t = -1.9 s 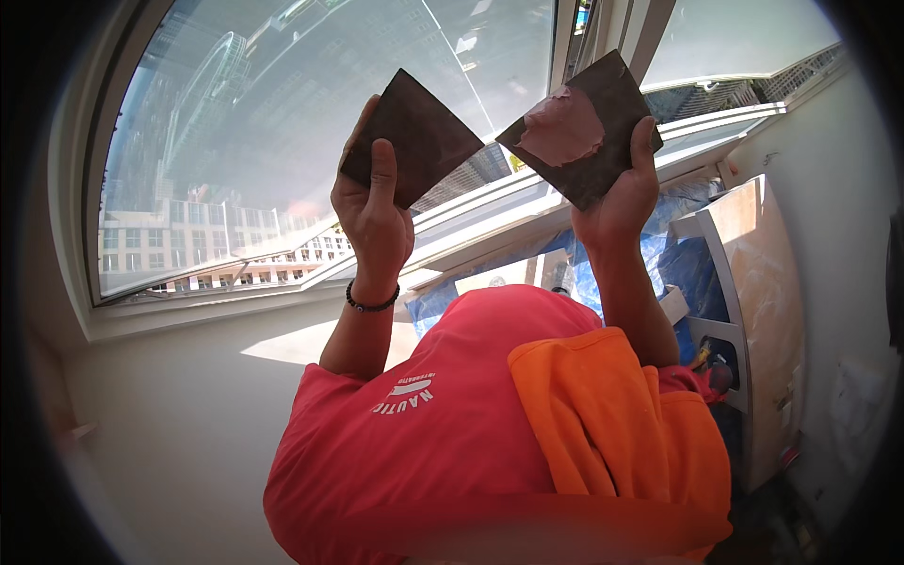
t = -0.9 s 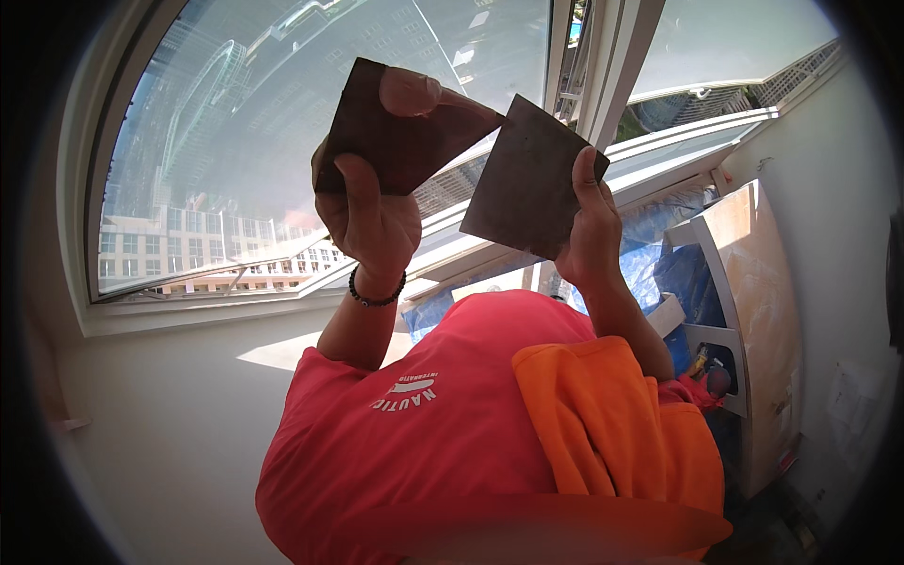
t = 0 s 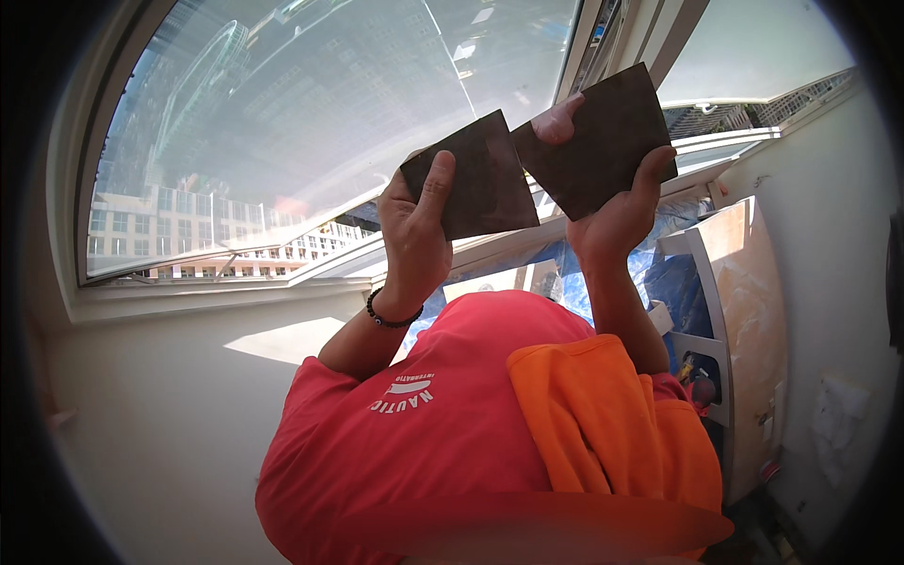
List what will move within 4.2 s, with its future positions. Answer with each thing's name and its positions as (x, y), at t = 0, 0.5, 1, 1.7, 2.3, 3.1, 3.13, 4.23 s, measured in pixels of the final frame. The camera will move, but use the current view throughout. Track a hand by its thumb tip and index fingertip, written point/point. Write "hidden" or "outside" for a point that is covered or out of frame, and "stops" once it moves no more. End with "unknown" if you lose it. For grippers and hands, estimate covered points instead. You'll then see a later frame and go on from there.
flat metal putty scraper: (476, 178) (512, 200) (456, 147) (490, 177) (461, 185) (500, 156) (488, 137) hidden
flat metal putty scraper: (599, 143) (557, 171) (586, 160) (585, 139) (552, 151) (641, 105) (656, 103) (745, 338)
left hand: (433, 163)/(448, 155) (489, 262)/(505, 231) (455, 190)/(458, 148) (478, 185)/(489, 146) (447, 136)/(462, 143) (487, 163)/(524, 135) (471, 142)/(500, 108) unknown
right hand: (667, 149)/(626, 115) (605, 149)/(549, 146) (639, 139)/(594, 115) (641, 129)/(624, 114) (588, 118)/(555, 113) (707, 96)/(670, 79) (716, 98)/(681, 79) (771, 373)/(772, 331)

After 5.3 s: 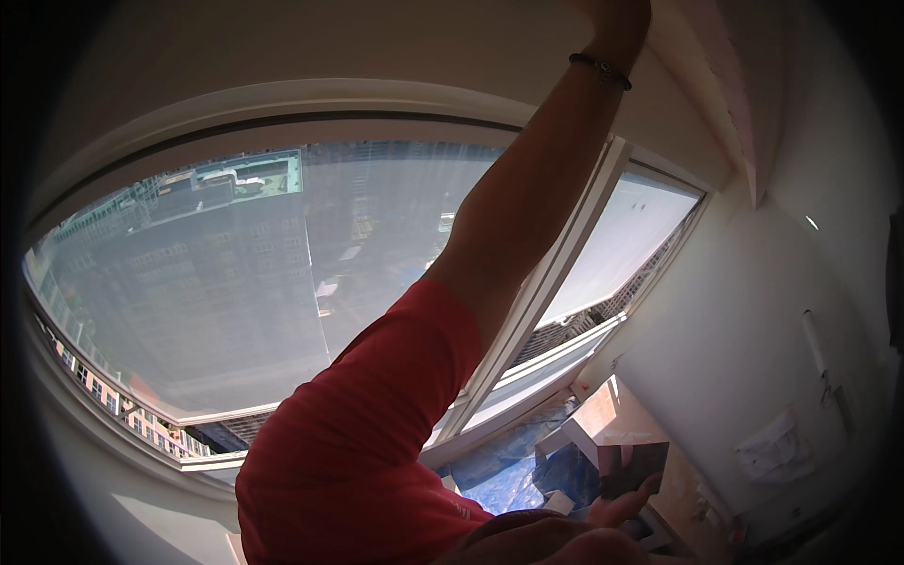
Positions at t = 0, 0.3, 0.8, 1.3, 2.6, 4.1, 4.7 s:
flat metal putty scraper: hidden (560, 98) (611, 401) (524, 115) hidden (555, 366) (387, 13)
flat metal putty scraper: (631, 469) (640, 449) (660, 404) (682, 396) (686, 416) (586, 394) (591, 359)
left hand: outside (579, 111)/(576, 84) (584, 419)/(626, 410) (540, 148)/(548, 128) outside (522, 385)/(561, 395) outside
right hand: (660, 475)/(651, 459) (672, 456)/(663, 436) (688, 407)/(672, 396) (720, 400)/(710, 390) (722, 421)/(711, 400) (609, 364)/(590, 362) (618, 338)/(599, 331)

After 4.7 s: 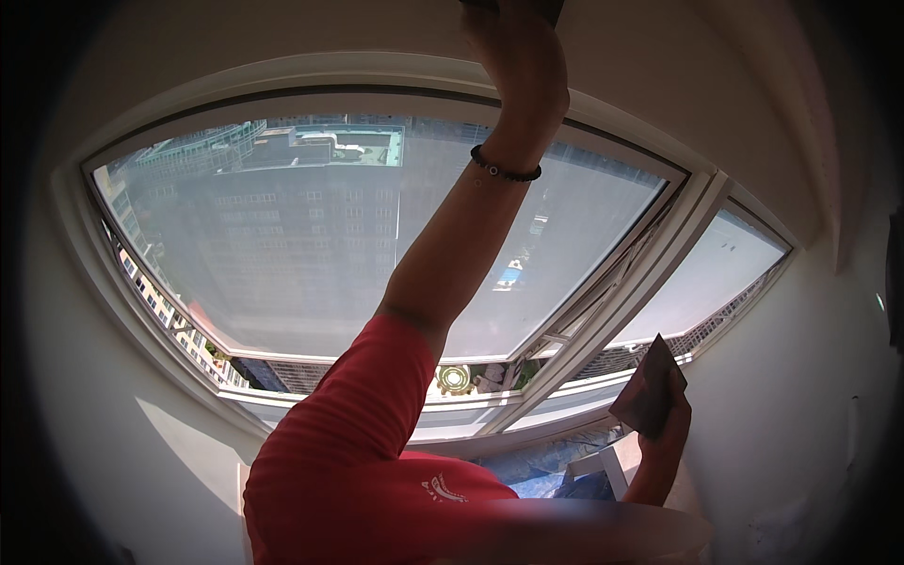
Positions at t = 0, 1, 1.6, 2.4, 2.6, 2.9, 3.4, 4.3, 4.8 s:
flat metal putty scraper: (514, 6) hidden hidden (592, 388) (552, 342) (568, 384) (611, 420) (599, 377) (575, 403)
flat metal putty scraper: (648, 388) (673, 407) (670, 404) (619, 389) (640, 392) (648, 396) (621, 409) (616, 417) (656, 423)
left hand: outside outside outside (554, 409)/(596, 412) (540, 362)/(560, 350) (560, 364)/(565, 362) (583, 436)/(611, 417) (574, 386)/(591, 351) (571, 386)/(582, 379)
right hand: (679, 375)/(664, 363) (700, 395)/(686, 378) (700, 392)/(685, 375) (643, 381)/(625, 366) (674, 391)/(662, 372) (686, 402)/(672, 383) (653, 414)/(624, 398) (642, 421)/(636, 404) (683, 428)/(678, 416)

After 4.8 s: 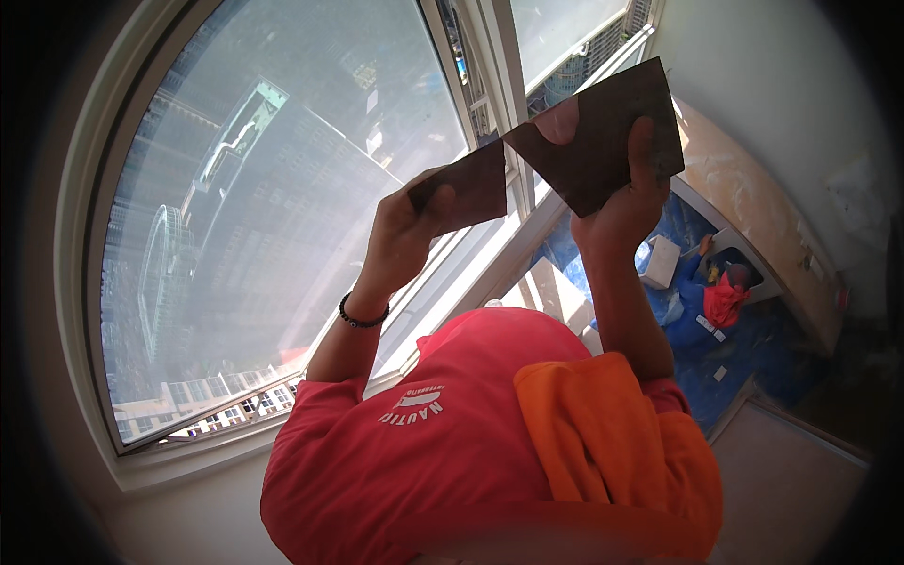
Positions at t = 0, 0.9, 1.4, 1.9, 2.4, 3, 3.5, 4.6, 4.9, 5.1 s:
flat metal putty scraper: (463, 191) (198, 169) hidden hidden hidden hidden hidden (412, 7) (434, 75) (384, 82)
flat metal putty scraper: (600, 137) (422, 155) (444, 108) (473, 78) (474, 75) (498, 63) (549, 55) (497, 38) (455, 46) (456, 55)
left hand: (433, 182)/(450, 157) (194, 205)/(183, 183) unknown
right hand: (643, 126)/(632, 108) (425, 130)/(430, 124) (445, 78)/(462, 79) (481, 48)/(490, 58) (480, 45)/(490, 53) (510, 33)/(513, 45) (566, 28)/(566, 41) (523, 12)/(494, 18) (468, 22)/(440, 35) (462, 23)/(437, 32)

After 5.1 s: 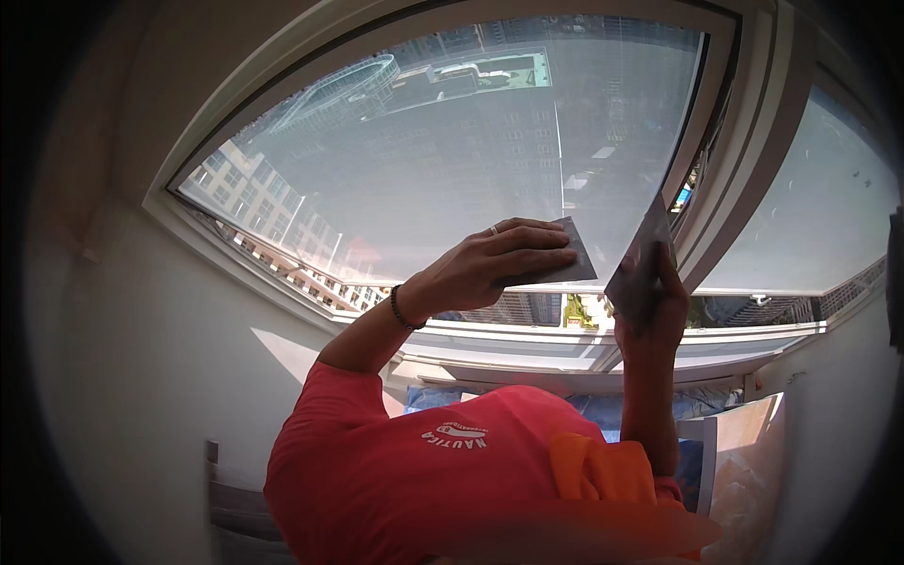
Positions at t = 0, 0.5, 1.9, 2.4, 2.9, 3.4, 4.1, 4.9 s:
flat metal putty scraper: (554, 254) (160, 74) hidden hidden (607, 232) (338, 143) (175, 41) outside
flat metal putty scraper: (638, 268) (634, 229) (705, 266) (731, 293) (685, 263) (644, 239) (597, 223) (663, 256)
left hand: (535, 273)/(571, 249) (145, 44)/(147, 36) unknown
right hand: (670, 247)/(648, 230) (663, 216)/(642, 202) (735, 259)/(717, 237) (757, 292)/(744, 265) (726, 257)/(702, 229) (670, 228)/(654, 204) (625, 208)/(607, 193) (695, 241)/(673, 222)

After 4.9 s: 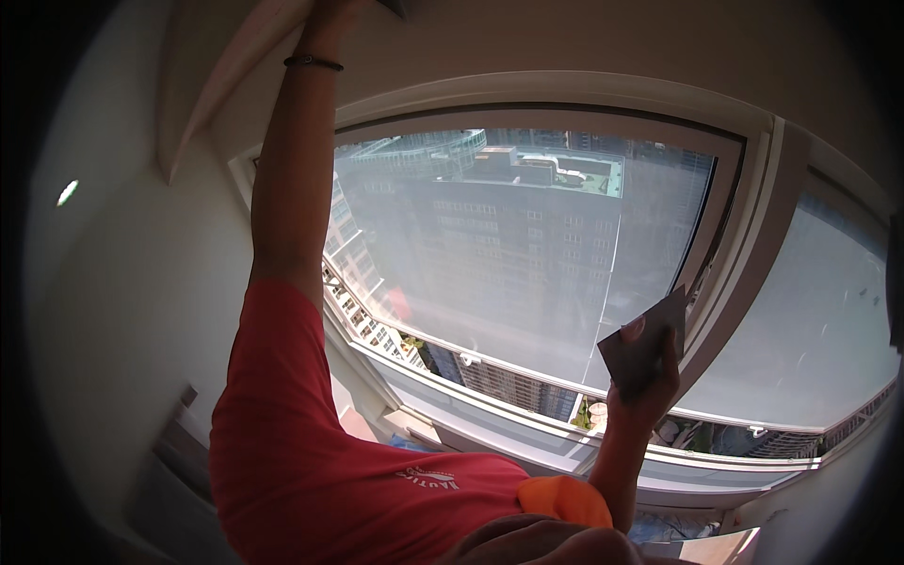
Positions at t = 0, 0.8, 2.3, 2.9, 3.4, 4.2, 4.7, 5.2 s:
flat metal putty scraper: (393, 6) hidden hidden (759, 134) (626, 372) (544, 319) (545, 393) (549, 289)
flat metal putty scraper: (643, 346) (673, 350) (702, 388) (719, 427) (674, 379) (589, 353) (616, 406) (666, 406)
left hand: outside outside outside (752, 151)/(775, 131) (582, 380)/(617, 392) (539, 308)/(557, 305) (516, 409)/(529, 410) (530, 279)/(553, 270)
right hand: (673, 336)/(658, 319) (703, 343)/(689, 323) (715, 382)/(716, 359) (729, 422)/(737, 398) (689, 378)/(678, 357) (606, 348)/(599, 340) (619, 419)/(611, 396) (680, 429)/(712, 406)

